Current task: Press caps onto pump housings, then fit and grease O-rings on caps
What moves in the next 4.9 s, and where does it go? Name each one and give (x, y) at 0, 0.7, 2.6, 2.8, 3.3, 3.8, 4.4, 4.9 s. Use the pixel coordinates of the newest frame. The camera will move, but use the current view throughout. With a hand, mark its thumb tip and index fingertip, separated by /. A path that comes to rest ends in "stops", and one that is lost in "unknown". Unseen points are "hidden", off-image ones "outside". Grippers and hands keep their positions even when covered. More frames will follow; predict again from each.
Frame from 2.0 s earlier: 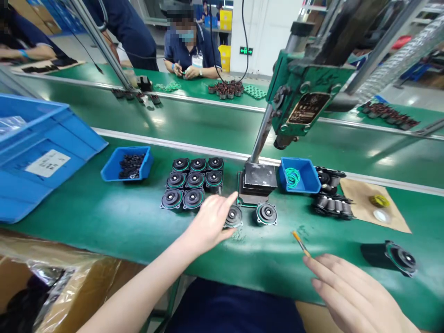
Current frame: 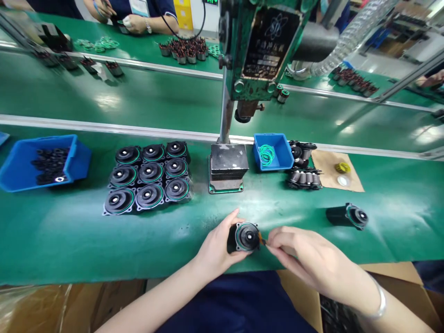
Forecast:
black pump housing with green O-ring: (245, 237) (243, 239) (93, 161) (100, 157) stops
black pump housing with green O-ring: (348, 216) (348, 216) (348, 216) (348, 216) (337, 213) (233, 223) (233, 237) (234, 238)
small wooden grease brush: (266, 242) (241, 244) hidden hidden (378, 197) (297, 189) (239, 214) (235, 214)
left hand: (247, 250)/(238, 210) (248, 250)/(235, 215) (101, 172)/(83, 142) (110, 160)/(97, 134) (248, 244)/(259, 212) (244, 240)/(237, 196) (237, 259)/(225, 203) (237, 259)/(226, 204)
right hand: (277, 251)/(274, 251) (252, 274)/(242, 266) unknown

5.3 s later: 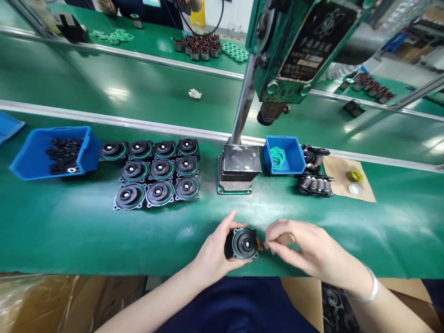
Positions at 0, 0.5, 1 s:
small wooden grease brush: (272, 243) (255, 262) (237, 269)
right hand: (273, 248)/(274, 244) (269, 293)/(269, 290) (243, 329)/(237, 316)

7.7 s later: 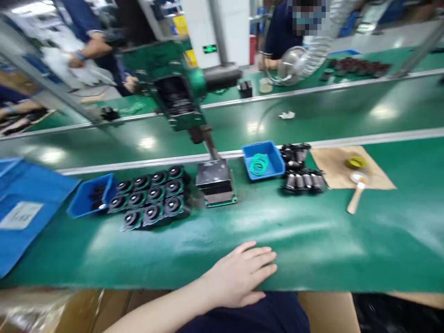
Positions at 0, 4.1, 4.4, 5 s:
left hand: (265, 297)/(275, 268) outside outside outside

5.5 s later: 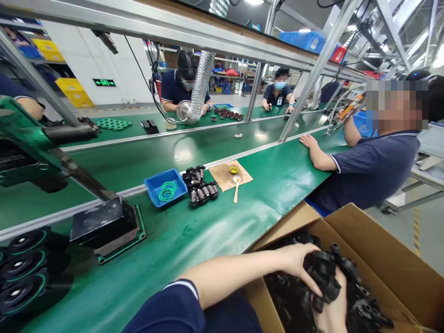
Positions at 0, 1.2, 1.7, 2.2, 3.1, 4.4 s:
handful of black plastic pump caps: (322, 275) (199, 220) (209, 218) (199, 221) (201, 225) (201, 225)
black plastic pump cap: hidden (236, 213) (236, 213) (236, 213) (231, 208) (228, 217)
left hand: (323, 304)/(325, 258) (208, 231)/(209, 210) (210, 232)/(210, 209) (204, 230)/(200, 211) (238, 225)/(239, 222) (235, 189)/(233, 184)
right hand: (323, 268)/(322, 257) (295, 220)/(291, 218) (275, 269)/(280, 265) (273, 273)/(279, 269) unknown

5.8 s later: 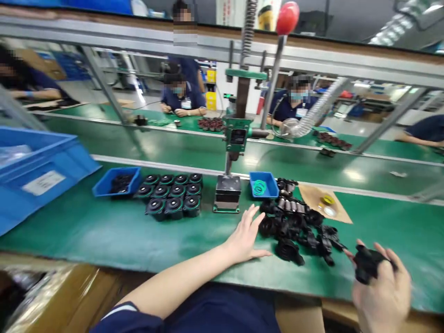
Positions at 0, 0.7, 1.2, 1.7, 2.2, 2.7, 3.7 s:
black pump housing with green O-ring: (191, 203) (194, 208) (215, 234) (214, 233) (207, 230) stops
black plastic pump cap: (369, 264) (245, 234) (239, 229) (225, 222) (216, 226) stops
left hand: (269, 257)/(264, 214) (197, 219)/(199, 191) (217, 252)/(216, 214) (218, 248)/(218, 224) (217, 247)/(217, 222) stops
right hand: (375, 259)/(382, 245) (243, 238)/(242, 226) (236, 228)/(237, 223) (228, 222)/(229, 216) (217, 233)/(215, 222) stops

